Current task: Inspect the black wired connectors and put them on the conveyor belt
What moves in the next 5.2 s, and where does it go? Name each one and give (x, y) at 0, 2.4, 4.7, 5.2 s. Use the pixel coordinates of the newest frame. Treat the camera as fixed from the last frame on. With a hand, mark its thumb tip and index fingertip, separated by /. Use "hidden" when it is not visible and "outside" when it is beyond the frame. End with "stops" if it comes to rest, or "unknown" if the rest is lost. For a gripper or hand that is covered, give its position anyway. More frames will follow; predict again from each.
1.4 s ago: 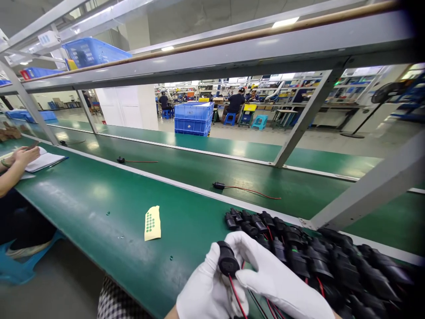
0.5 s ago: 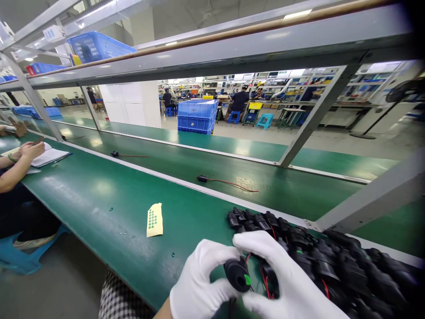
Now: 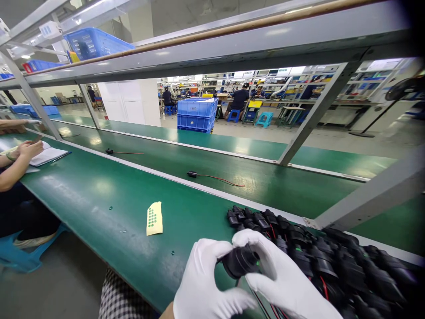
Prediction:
black connector with red and black wires: (239, 261) (316, 155) (342, 221) (342, 221)
right hand: (240, 272)/(236, 251) (303, 159)/(313, 154) outside outside

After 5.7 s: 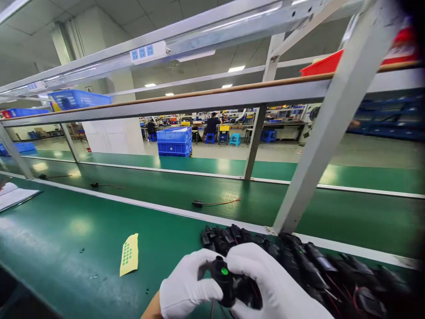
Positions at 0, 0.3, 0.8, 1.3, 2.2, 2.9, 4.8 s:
black connector with red and black wires: (223, 279) (215, 276) (204, 258) (201, 256) (205, 272) (198, 258) hidden
left hand: (229, 290)/(228, 270) (226, 293)/(224, 273) (200, 250)/(216, 272) (199, 251)/(216, 269) (213, 283)/(212, 258) (194, 256)/(220, 284) unknown
right hand: (233, 288)/(226, 268) (231, 287)/(217, 279) (218, 276)/(215, 262) (216, 272)/(209, 260) (219, 286)/(206, 258) (216, 252)/(203, 250) (249, 211)/(250, 207)

